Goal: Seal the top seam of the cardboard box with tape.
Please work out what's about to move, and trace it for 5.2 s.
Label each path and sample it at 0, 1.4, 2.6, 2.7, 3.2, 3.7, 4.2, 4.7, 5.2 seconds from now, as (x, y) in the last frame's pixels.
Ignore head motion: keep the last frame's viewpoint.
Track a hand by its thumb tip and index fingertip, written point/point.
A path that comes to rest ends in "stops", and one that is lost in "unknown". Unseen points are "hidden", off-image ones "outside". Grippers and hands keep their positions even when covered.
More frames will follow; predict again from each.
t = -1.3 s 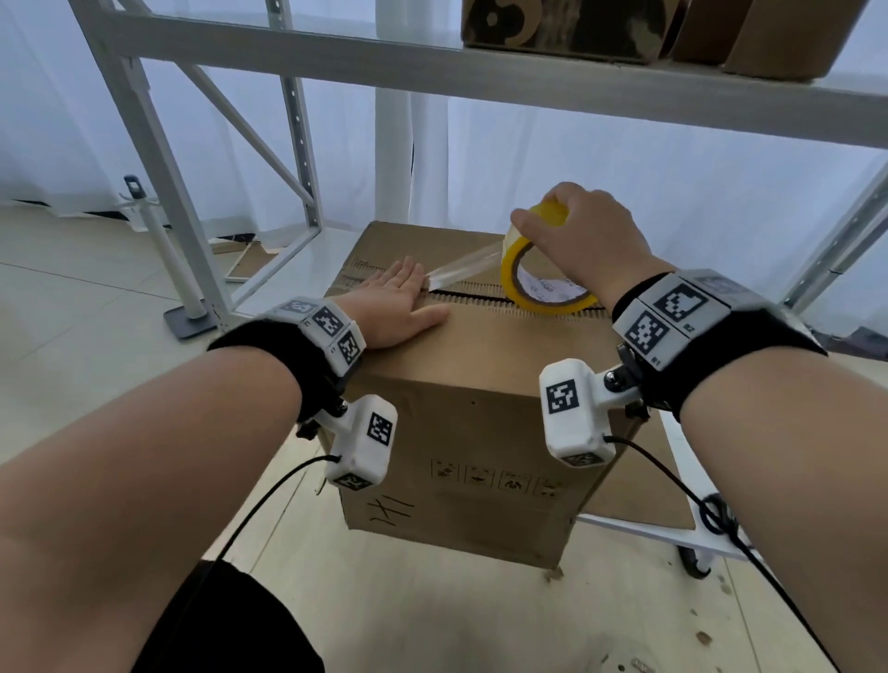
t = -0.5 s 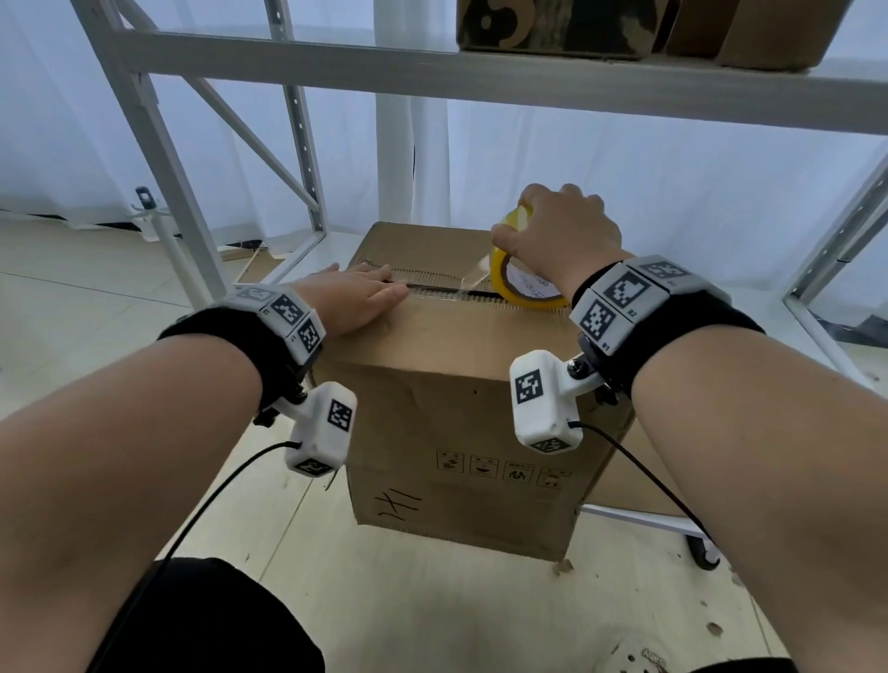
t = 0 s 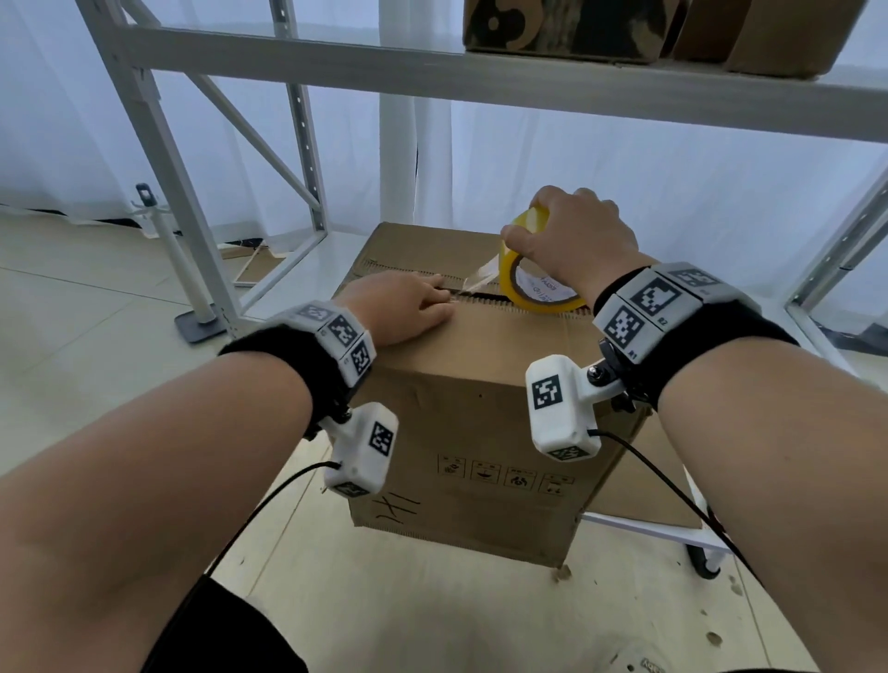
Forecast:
yellow tape roll: (541, 266) (554, 257) (571, 264) (570, 265) (570, 263) (570, 264) (582, 259) (618, 243) (613, 266)
left hand: (453, 307)/(451, 295) (495, 310)/(460, 267) (429, 304)/(405, 272) (443, 308)/(403, 272) (418, 275)/(387, 296) (464, 285)/(446, 307) (498, 304)/(472, 268) (524, 307)/(496, 264) (547, 317)/(513, 274)
right hand: (508, 225)/(533, 208) (523, 206)/(560, 223) (549, 221)/(577, 210) (550, 221)/(577, 210) (547, 216)/(577, 207) (550, 215)/(580, 209) (545, 210)/(583, 211) (564, 207)/(604, 207) (579, 223)/(614, 209)

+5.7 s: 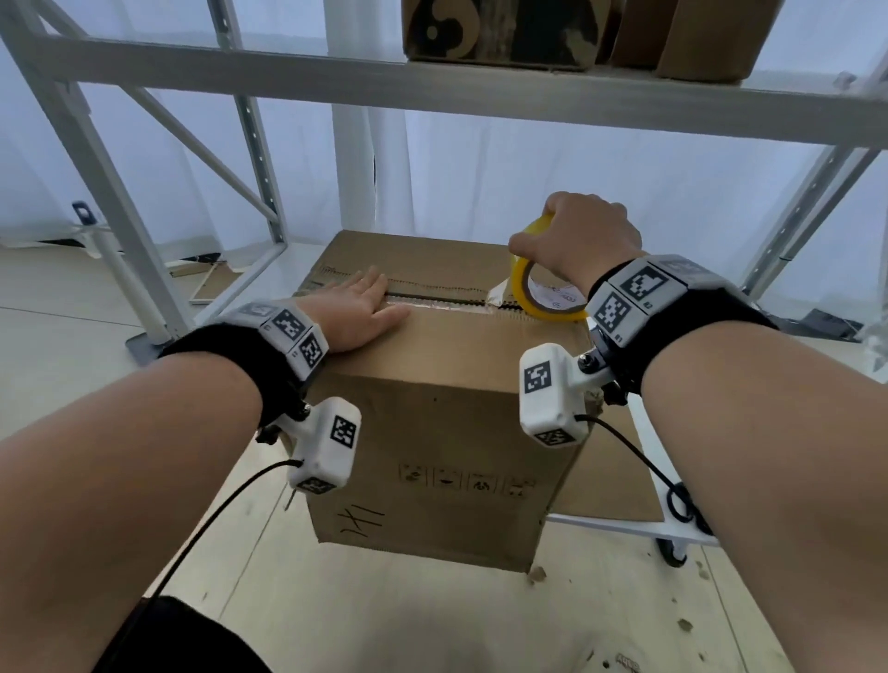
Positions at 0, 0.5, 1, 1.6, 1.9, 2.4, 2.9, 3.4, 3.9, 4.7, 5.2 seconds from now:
yellow tape roll: (549, 273) (548, 274) (561, 260) (592, 264) (579, 269) (576, 270) (585, 267) (610, 265) (646, 288) (631, 281) (649, 300)
left hand: (408, 308)/(385, 276) (502, 325)/(460, 286) (511, 324)/(479, 282) (509, 330)/(475, 285) (546, 331)/(515, 287) (417, 314)/(399, 278) (535, 328)/(504, 285) (533, 328)/(502, 283) (538, 329)/(508, 285) (512, 331)/(495, 288) (533, 336)/(509, 292)
right hand: (516, 236)/(544, 221) (507, 240)/(539, 216) (519, 215)/(569, 231) (534, 233)/(578, 217) (530, 242)/(557, 219) (531, 239)/(556, 235) (532, 232)/(560, 215) (549, 231)/(600, 214) (581, 258)/(622, 250) (568, 254)/(606, 247) (589, 270)/(627, 266)

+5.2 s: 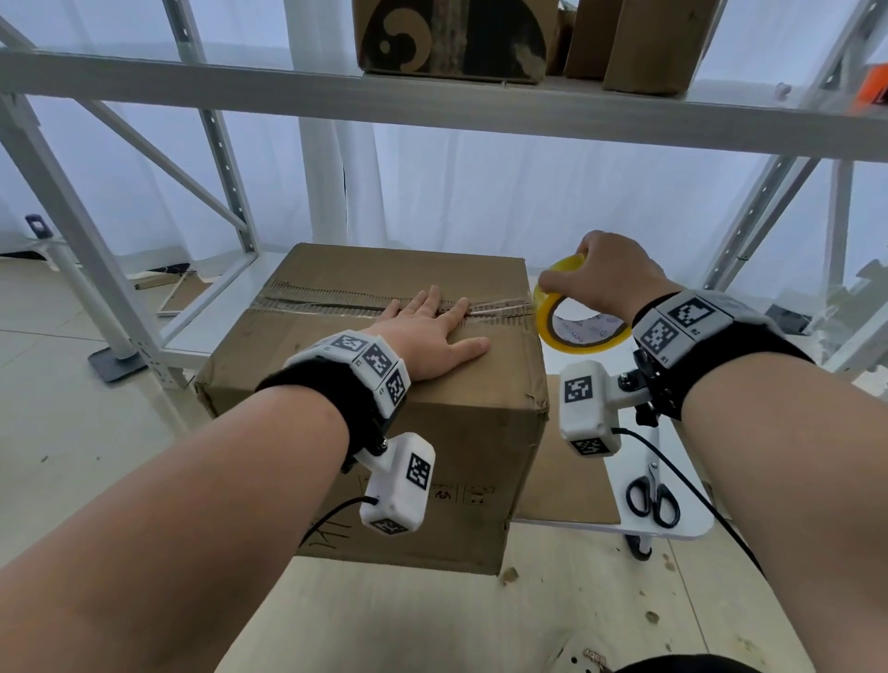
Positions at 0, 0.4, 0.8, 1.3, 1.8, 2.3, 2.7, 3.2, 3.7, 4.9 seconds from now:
large brown cardboard box: (391, 397) (391, 397) (391, 397) (391, 397) (391, 397) (391, 397) (388, 402) (362, 410) (328, 396) (381, 345)
yellow tape roll: (580, 307) (580, 331) (579, 336) (567, 334) stops
left hand: (486, 342)/(465, 299) (488, 340)/(466, 301) (498, 341)/(480, 305) (364, 318)/(366, 295) (468, 338)/(466, 312) (307, 317)/(319, 297) (397, 364)/(380, 319) (371, 397)/(382, 327) (303, 314)/(275, 332) (348, 280)/(291, 261)
right hand: (539, 276)/(575, 271) (546, 295)/(578, 295) (545, 297)/(553, 282) (510, 310)/(512, 322) (486, 325)/(468, 320) (489, 317)/(463, 308) (493, 335)/(495, 348) (465, 364)/(474, 382) (398, 368)/(390, 374) (455, 289)/(470, 273)

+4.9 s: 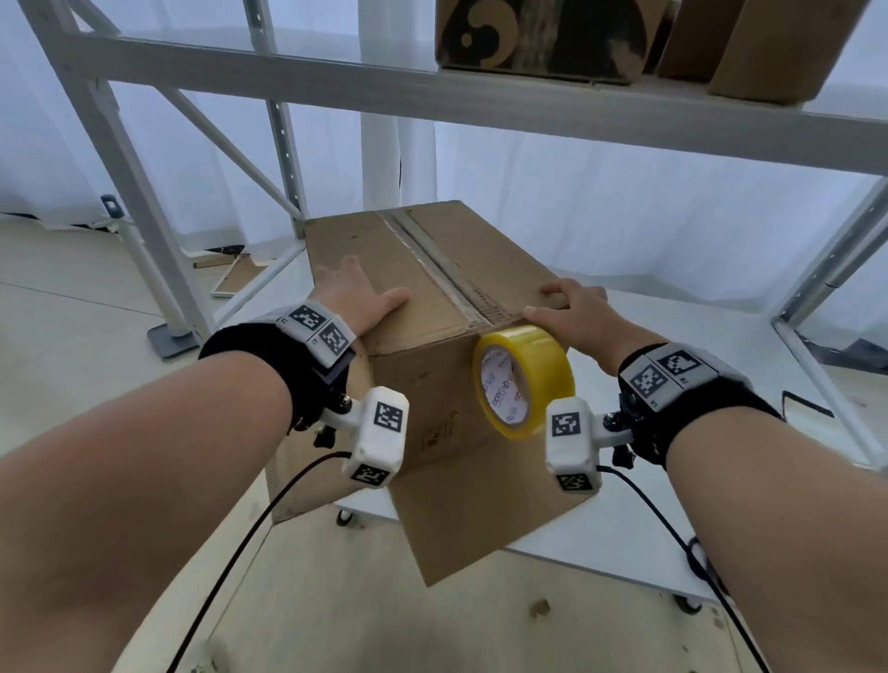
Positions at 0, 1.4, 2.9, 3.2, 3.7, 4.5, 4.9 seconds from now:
large brown cardboard box: (433, 361) (468, 375) (468, 368) (465, 371) (467, 370) (474, 365) (481, 375)
yellow tape roll: (522, 382) (483, 455) (483, 462) (472, 469) stops
left hand: (407, 292)/(349, 265) (496, 343)/(497, 320) (485, 381)/(487, 315) (486, 383)/(493, 319) (476, 366)/(484, 310) (494, 382)/(493, 317) (539, 382)/(527, 329)
right hand: (520, 312)/(537, 293) (470, 403)/(482, 419) (478, 442)/(480, 454) (563, 329)/(579, 322) (547, 354)/(569, 339) (523, 360)/(532, 318) (619, 392)/(625, 351)

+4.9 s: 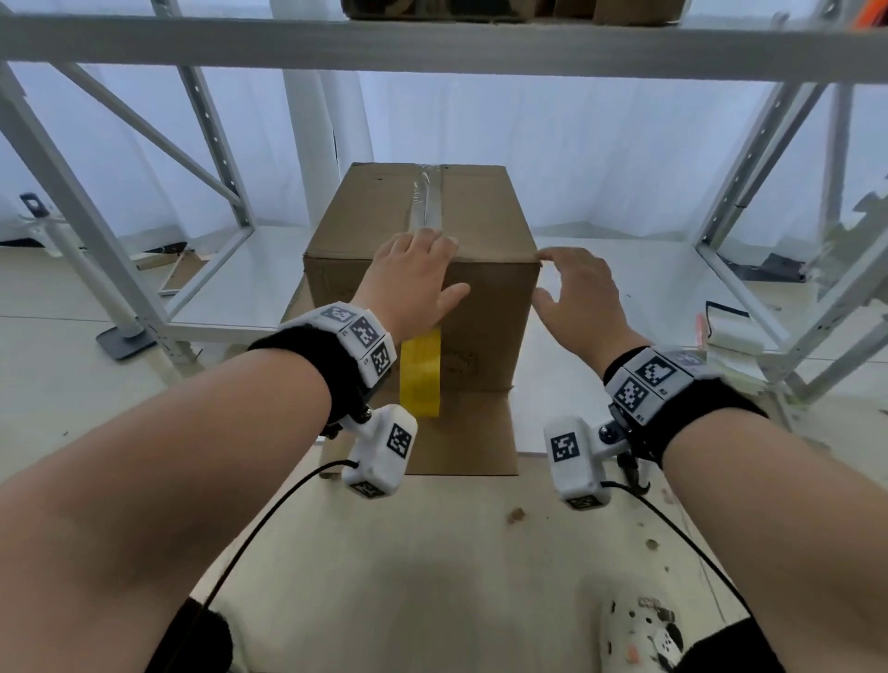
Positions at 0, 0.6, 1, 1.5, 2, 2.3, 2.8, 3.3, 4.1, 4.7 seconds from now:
yellow tape roll: (420, 372) (420, 372) (420, 372) (420, 372) (420, 372) (423, 372) (419, 378) (418, 379) (416, 410) (590, 396)
black-handled scissors: hidden (651, 410) (600, 400) (557, 318) (503, 349) (503, 340) (482, 336) (473, 327) (496, 368) (698, 421)
left hand: (469, 283)/(455, 242) (561, 370)/(563, 348) (552, 364)/(552, 351) (467, 332)/(466, 322) (407, 322)/(384, 310) (417, 314)/(408, 317) (415, 321)/(418, 331) (417, 322)/(419, 339) (435, 359)/(429, 364) (617, 373)/(610, 378)
right hand: (541, 286)/(543, 252) (650, 417)/(666, 409) (603, 415)/(623, 402) (530, 351)/(556, 331) (495, 374)/(516, 357) (496, 360)/(512, 349) (476, 357)/(486, 347) (470, 346)/(475, 334) (491, 387)/(501, 380) (668, 432)/(707, 441)

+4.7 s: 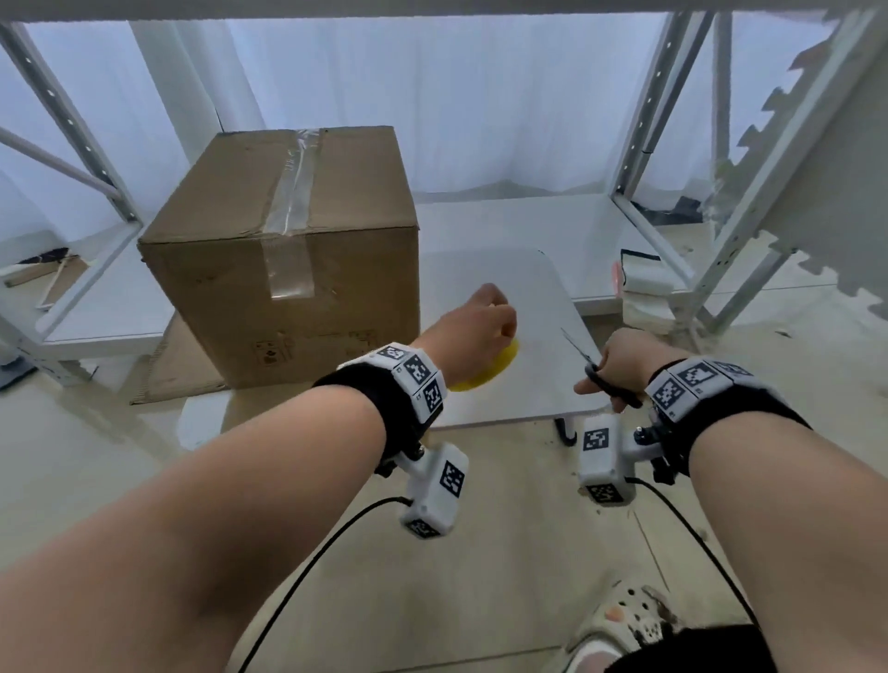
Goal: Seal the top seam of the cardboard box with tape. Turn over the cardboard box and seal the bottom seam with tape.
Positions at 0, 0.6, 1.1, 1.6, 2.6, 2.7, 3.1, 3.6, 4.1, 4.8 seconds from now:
large brown cardboard box: (291, 264) (291, 264) (291, 264) (291, 264) (291, 264) (291, 264) (291, 264) (291, 264) (291, 264) (308, 274)
yellow tape roll: (486, 361) (521, 307) (527, 308) (492, 311) stops
black-handled scissors: (595, 370) (566, 358) (565, 357) hidden hidden hidden hidden hidden hidden hidden
left hand: (510, 334)/(506, 339) (556, 333)/(554, 338) (539, 336)/(564, 297) (421, 265)/(449, 232) (260, 277)/(261, 219) (261, 277)/(262, 221) (235, 272)/(259, 219) (313, 278)/(286, 228) (222, 257)/(120, 206) (193, 281)/(158, 214)
right hand: (570, 386)/(607, 389) (561, 362)/(576, 354) (576, 323)/(579, 320) (480, 270)/(484, 254) (292, 268)/(309, 273) (294, 273)/(312, 277) (305, 275)/(311, 266) (307, 237)/(298, 210) (341, 244)/(410, 189) (362, 261)/(403, 233)

